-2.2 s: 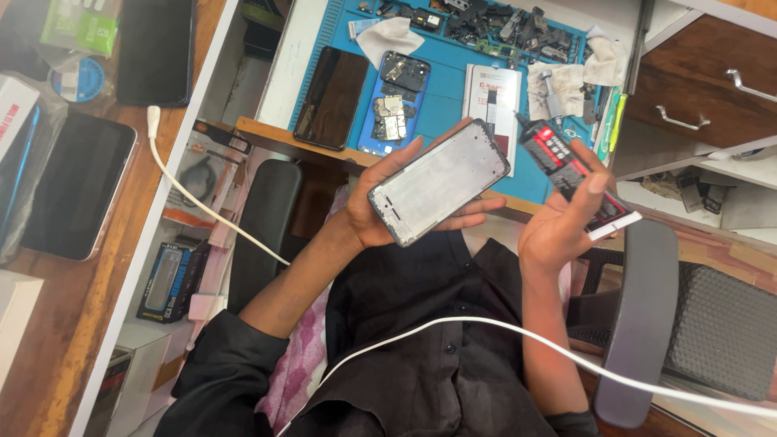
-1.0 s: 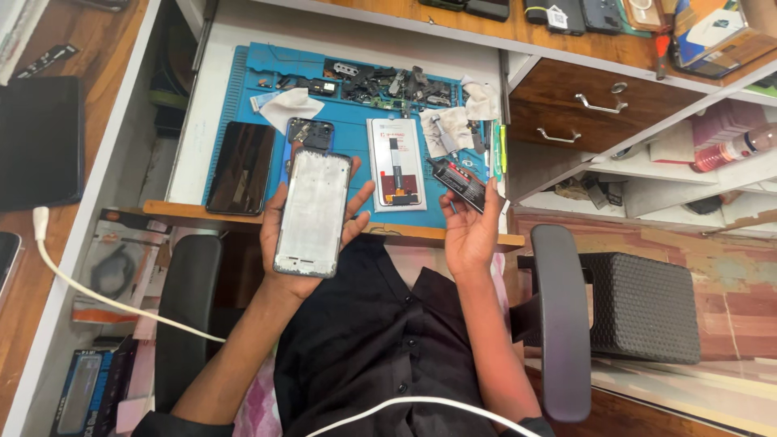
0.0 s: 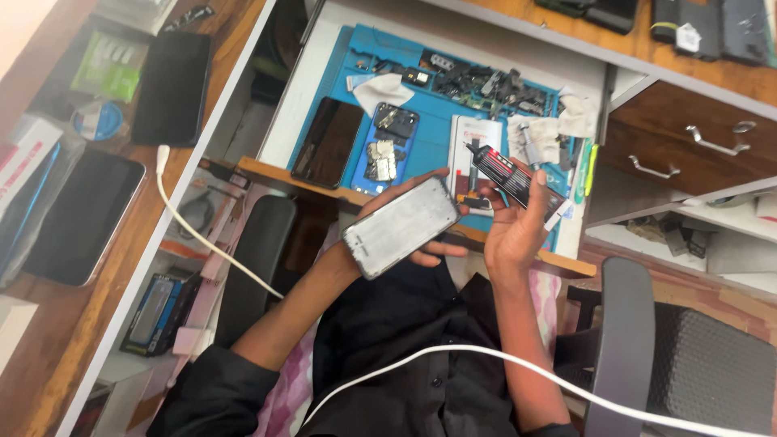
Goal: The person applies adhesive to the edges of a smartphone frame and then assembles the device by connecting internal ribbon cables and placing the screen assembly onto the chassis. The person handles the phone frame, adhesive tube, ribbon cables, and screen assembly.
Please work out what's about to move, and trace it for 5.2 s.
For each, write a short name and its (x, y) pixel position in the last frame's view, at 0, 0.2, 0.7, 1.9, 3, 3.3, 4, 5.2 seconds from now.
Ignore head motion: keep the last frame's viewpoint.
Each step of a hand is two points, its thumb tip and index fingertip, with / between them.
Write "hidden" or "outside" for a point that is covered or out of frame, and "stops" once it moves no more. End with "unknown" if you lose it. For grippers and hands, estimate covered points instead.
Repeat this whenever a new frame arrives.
black and red adhesive tube: (518, 183) (505, 195) (484, 210) (482, 210) (485, 209) (487, 209) (486, 215) (483, 222)
right hand: (544, 178)/(518, 162) (521, 189)/(503, 172) (492, 201)/(481, 188) (488, 201)/(478, 186) (493, 201)/(481, 187) (494, 199)/(483, 185) (488, 205)/(483, 189) (482, 210)/(481, 195)

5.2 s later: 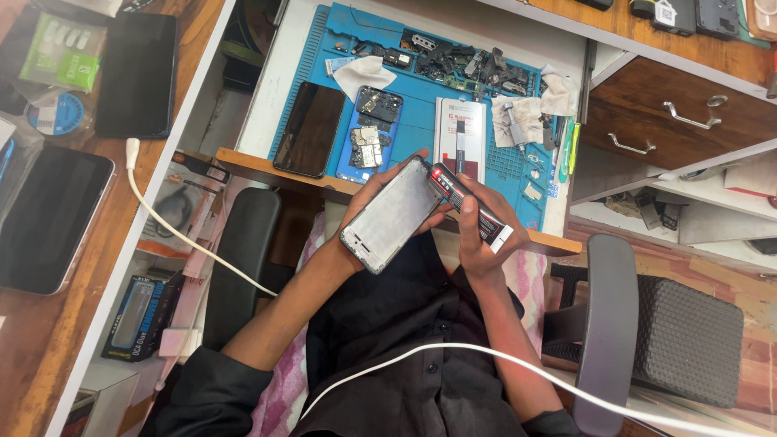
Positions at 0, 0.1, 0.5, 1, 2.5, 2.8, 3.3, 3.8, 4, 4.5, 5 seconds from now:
silver phone frame with black rim: (392, 214) (391, 214) (392, 215) (391, 213) (392, 212) (391, 212) (390, 213) (391, 213) (391, 212) (403, 220) (405, 228)
black and red adhesive tube: (469, 206) (468, 207) (468, 206) (473, 211) (476, 210) (477, 210) (476, 210) (478, 212) (476, 212) (527, 182) (450, 201)
left hand: (391, 167)/(428, 153) (392, 167)/(427, 152) (393, 167)/(428, 153) (390, 165)/(426, 151) (391, 165)/(425, 149) (390, 165)/(425, 149) (390, 165)/(426, 150) (390, 165)/(427, 150) (390, 164)/(427, 150) (392, 167)/(427, 154) (420, 205)/(429, 166)
right hand: (467, 195)/(466, 178) (467, 195)/(466, 178) (466, 195)/(466, 178) (471, 198)/(470, 182) (475, 198)/(471, 182) (475, 197)/(472, 182) (472, 199)/(471, 183) (477, 199)/(473, 184) (474, 200)/(472, 185) (565, 193)/(538, 168) (489, 203)/(469, 182)

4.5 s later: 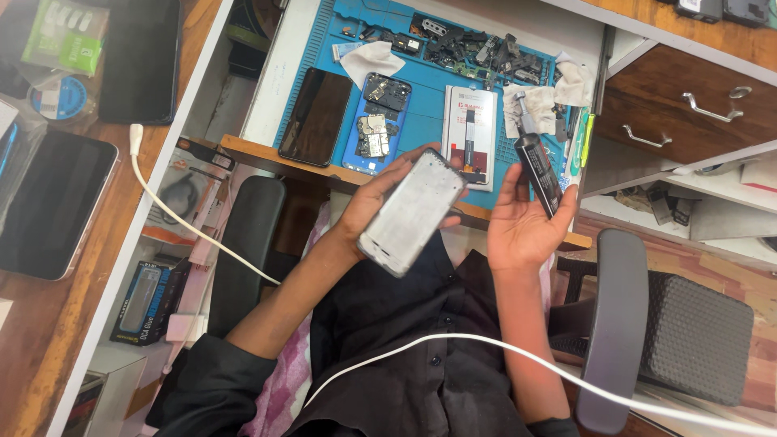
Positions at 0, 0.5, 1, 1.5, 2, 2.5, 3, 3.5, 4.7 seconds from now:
silver phone frame with black rim: (412, 212) (413, 220) (371, 195) (364, 203) (403, 229) (418, 240) (445, 252) stops
black and red adhesive tube: (539, 175) (460, 193) (375, 209) (317, 212) (356, 226) (381, 230) (411, 237) stops
small black tube cap: hidden hidden hidden hidden hidden hidden (527, 150) (489, 152) (481, 159)
left hand: (401, 157)/(436, 145) (429, 197)/(439, 157) (362, 196)/(391, 174) (278, 176)/(351, 192) (346, 180)/(401, 135) (381, 183)/(434, 165) (419, 186)/(463, 213) (428, 194)/(471, 181) (420, 200)/(467, 199)
right hand: (578, 187)/(551, 160) (500, 196)/(479, 174) (495, 178)/(474, 179) (491, 160)/(490, 151) (432, 189)/(432, 187) (469, 160)/(471, 162) (536, 152)/(530, 139) (500, 148)/(493, 127) (491, 155)/(483, 141)

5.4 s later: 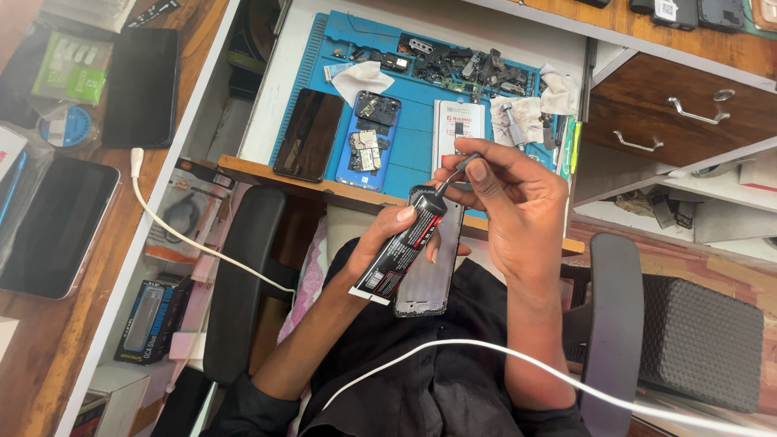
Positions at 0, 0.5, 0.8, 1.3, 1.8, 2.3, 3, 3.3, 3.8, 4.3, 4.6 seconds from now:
silver phone frame with black rim: (432, 254) (432, 253) (434, 255) (433, 253) (431, 257) (409, 243) (395, 229) (414, 266) (431, 275) (414, 208) (413, 194)
black and red adhesive tube: (399, 248) (408, 248) (408, 248) (418, 251) (449, 232) (542, 173) (516, 193) (504, 203) stops
small black tube cap: (467, 161) (451, 187) (449, 183) (455, 194) (477, 177) (552, 130) hidden hidden hidden hidden hidden
replacement screen assembly with ribbon cable: (459, 138) (459, 138) (459, 138) (459, 138) (459, 138) (459, 138) (459, 138) (466, 150) (516, 117) (556, 128) (589, 134)
left hand: (409, 207)/(455, 194) (417, 210)/(452, 232) (413, 212)/(452, 232) (423, 214)/(448, 248) (414, 197)/(462, 195) (377, 178)/(408, 147) (343, 166)/(384, 167) (378, 187)/(414, 190) (413, 207)/(454, 212) (362, 154)/(400, 128) (364, 150)/(389, 101)
right hand: (470, 164)/(463, 143) (451, 181)/(448, 171) (453, 191)/(447, 174) (460, 185)/(451, 178) (492, 161)/(481, 159) (569, 93)/(565, 95) (434, 168)/(490, 123) (441, 172)/(498, 118) (516, 133)/(510, 116) (561, 150)/(541, 112) (626, 167)/(577, 112)

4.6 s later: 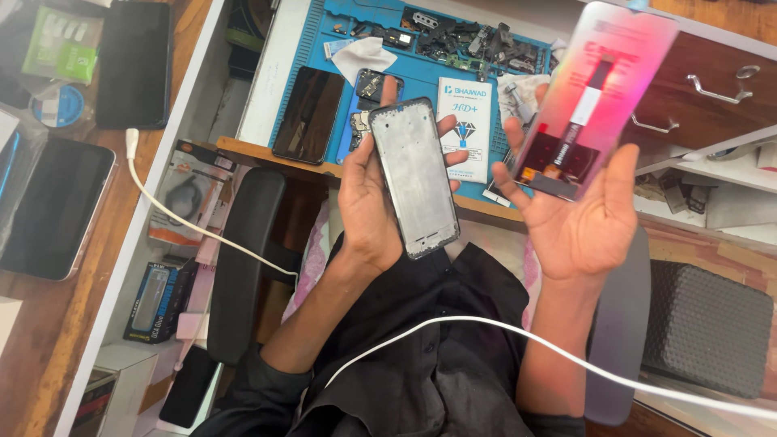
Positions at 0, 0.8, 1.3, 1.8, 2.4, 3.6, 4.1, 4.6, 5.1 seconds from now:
silver phone frame with black rim: (414, 178) (404, 156) (359, 128) (360, 125) (375, 125) (364, 124) (391, 131) (407, 138) (412, 143)
replacement screen assembly with ribbon cable: (594, 101) (541, 164) (478, 188) (461, 199) (461, 190) (439, 199) (453, 168) (397, 167) (387, 182)
left hand: (363, 132)/(390, 82) (352, 116)/(414, 82) (299, 121)/(348, 62) (305, 121)/(349, 59) (331, 126)/(361, 60) (320, 128)/(354, 63) (363, 122)/(368, 61) (386, 113)/(388, 59) (391, 108)/(389, 56)
right hand: (634, 149)/(584, 92) (516, 248)/(584, 160) (477, 268)/(543, 173) (473, 271)/(533, 173) (467, 263)/(529, 163) (457, 267)/(512, 164) (461, 223)/(526, 121) (438, 208)/(485, 115) (424, 214)/(476, 109)

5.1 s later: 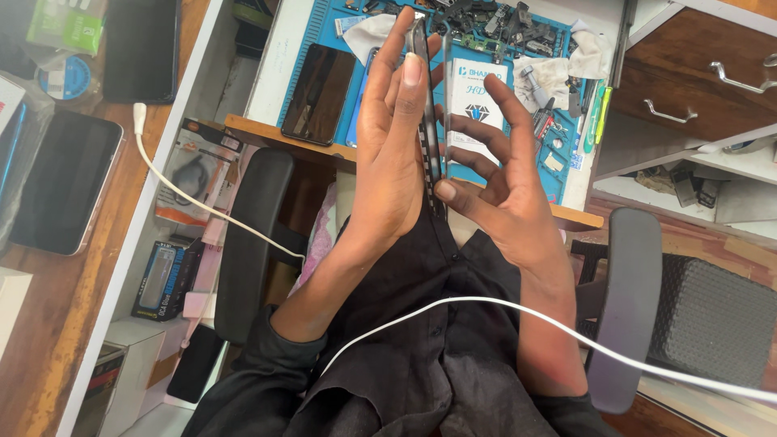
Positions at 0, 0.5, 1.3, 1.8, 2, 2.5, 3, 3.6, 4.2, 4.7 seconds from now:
silver phone frame with black rim: (427, 118) (425, 122) (426, 126) (427, 127) (424, 127) (426, 130) (427, 132) (404, 135) (381, 129) (385, 127)
replacement screen assembly with ribbon cable: (446, 118) (436, 122) (435, 126) (432, 126) (429, 127) (429, 130) (430, 132) (404, 132) (381, 127) (385, 125)
left hand: (408, 78)/(407, 24) (401, 77)/(409, 31) (407, 80)/(413, 39) (408, 85)/(410, 38) (409, 93)/(405, 44) (413, 105)/(397, 53) (415, 111)/(397, 51) (418, 125)/(347, 70) (362, 105)/(273, 70) (366, 106)/(276, 74)
right hand: (437, 193)/(495, 84) (431, 198)/(485, 86) (431, 192)/(489, 81) (432, 191)/(485, 79) (434, 189)/(487, 80) (427, 195)/(477, 91) (429, 197)/(455, 107) (420, 203)/(425, 130) (461, 189)/(472, 152) (456, 180)/(456, 146)

